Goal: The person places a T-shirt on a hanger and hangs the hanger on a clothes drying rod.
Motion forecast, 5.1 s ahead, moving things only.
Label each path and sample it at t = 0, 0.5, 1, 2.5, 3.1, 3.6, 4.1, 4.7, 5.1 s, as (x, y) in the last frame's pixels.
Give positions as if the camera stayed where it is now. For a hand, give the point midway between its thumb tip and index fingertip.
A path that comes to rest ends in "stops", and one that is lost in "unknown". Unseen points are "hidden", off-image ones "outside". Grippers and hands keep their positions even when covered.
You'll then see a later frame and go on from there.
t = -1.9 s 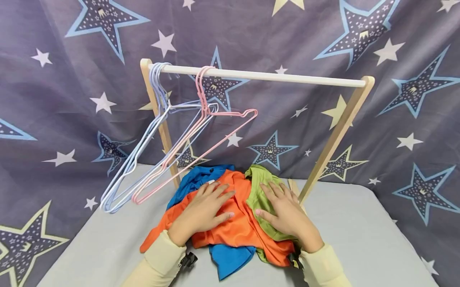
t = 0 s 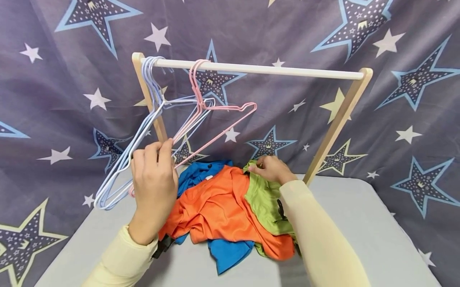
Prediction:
pink wire hanger: (199, 126) (206, 131) (213, 129) (223, 148) (222, 164) (215, 165) (212, 169) (215, 169) (219, 167)
left hand: (166, 144) (170, 145) (176, 142) (183, 161) (186, 176) (181, 177) (179, 181) (181, 182) (185, 181)
right hand: (247, 167) (248, 173) (245, 174) (257, 164) (270, 168) (257, 172) (260, 171) (267, 152) (262, 146)

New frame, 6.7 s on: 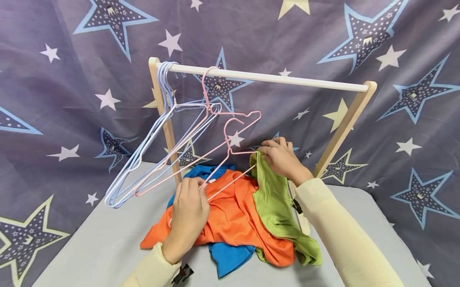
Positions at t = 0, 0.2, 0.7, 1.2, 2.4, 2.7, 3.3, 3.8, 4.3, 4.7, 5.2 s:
pink wire hanger: (231, 168) (230, 169) (233, 166) (236, 165) (237, 166) (237, 164) (244, 159) (248, 156) (254, 154) (260, 151) (263, 147)
green T-shirt: (277, 205) (277, 205) (276, 204) (273, 202) (274, 202) (274, 202) (274, 199) (275, 198) (276, 198) (266, 199) (255, 198)
left hand: (199, 183) (198, 184) (201, 182) (207, 180) (206, 180) (207, 178) (227, 183) (248, 195) (249, 199) (227, 196) (205, 191)
right hand: (253, 153) (253, 159) (244, 156) (237, 152) (248, 152) (248, 151) (254, 147) (257, 144) (264, 142) (272, 141) (272, 138)

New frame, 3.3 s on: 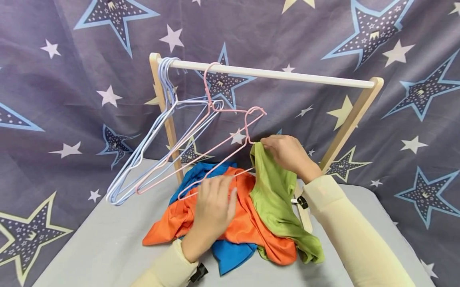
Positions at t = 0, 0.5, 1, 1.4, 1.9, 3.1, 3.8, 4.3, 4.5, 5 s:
pink wire hanger: (246, 157) (250, 154) (256, 152) (263, 149) (265, 145) (266, 153) (262, 155) (265, 157) (261, 161) (269, 156)
green T-shirt: (276, 198) (277, 197) (278, 196) (269, 198) (257, 196) (240, 202) (240, 205) (246, 206) (244, 208) (247, 205)
left hand: (229, 181) (250, 193) (251, 197) (229, 194) (207, 189) (187, 170) (210, 173) (223, 180) (226, 180) (212, 178)
right hand: (257, 145) (260, 141) (266, 140) (274, 139) (275, 135) (276, 144) (272, 142) (271, 143) (266, 146) (277, 143)

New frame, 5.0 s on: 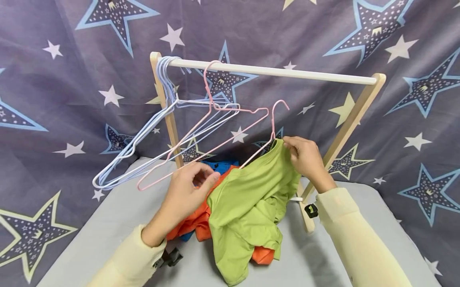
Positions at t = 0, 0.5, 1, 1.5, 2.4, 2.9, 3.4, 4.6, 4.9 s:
pink wire hanger: (271, 155) (277, 145) (277, 147) (271, 148) (262, 152) (254, 159) (260, 153) (254, 150) (253, 150)
green T-shirt: (249, 203) (248, 192) (246, 190) (243, 192) (243, 196) (243, 199) (243, 197) (243, 191) (242, 191)
left hand: (213, 176) (201, 172) (198, 170) (204, 172) (217, 168) (223, 164) (205, 174) (204, 167) (202, 168)
right hand: (279, 141) (289, 134) (290, 134) (283, 137) (274, 142) (267, 147) (270, 141) (267, 141) (273, 144)

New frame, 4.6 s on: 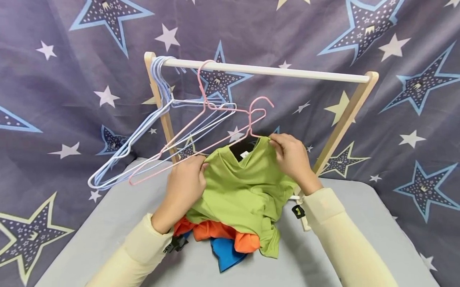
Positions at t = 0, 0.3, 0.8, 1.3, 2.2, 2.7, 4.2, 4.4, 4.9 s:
pink wire hanger: (250, 149) (249, 149) (242, 149) (236, 148) (245, 151) (252, 147) (261, 145) (260, 146) (252, 143)
left hand: (201, 167) (198, 168) (192, 170) (187, 170) (197, 173) (197, 169) (196, 168) (194, 173) (182, 167)
right hand: (263, 140) (269, 143) (282, 140) (286, 146) (246, 138) (253, 135) (264, 131) (264, 134) (265, 135)

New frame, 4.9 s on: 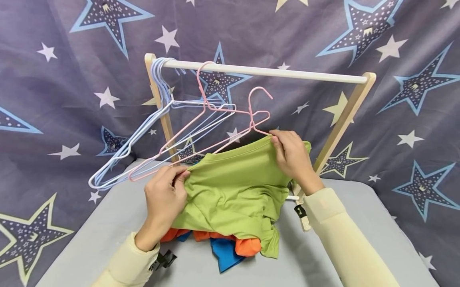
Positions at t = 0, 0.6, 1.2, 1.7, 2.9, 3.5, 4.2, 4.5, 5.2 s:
pink wire hanger: (252, 143) (246, 147) (242, 152) (241, 151) (231, 143) (232, 144) (240, 151) (244, 150) (252, 149)
green T-shirt: (234, 190) (237, 192) (233, 193) (232, 191) (233, 187) (233, 187) (235, 193) (237, 195) (244, 198)
left hand: (183, 168) (199, 162) (211, 158) (207, 155) (198, 149) (201, 151) (209, 157) (214, 156) (223, 159)
right hand: (265, 136) (269, 140) (265, 143) (272, 143) (296, 137) (284, 137) (264, 141) (258, 139) (237, 139)

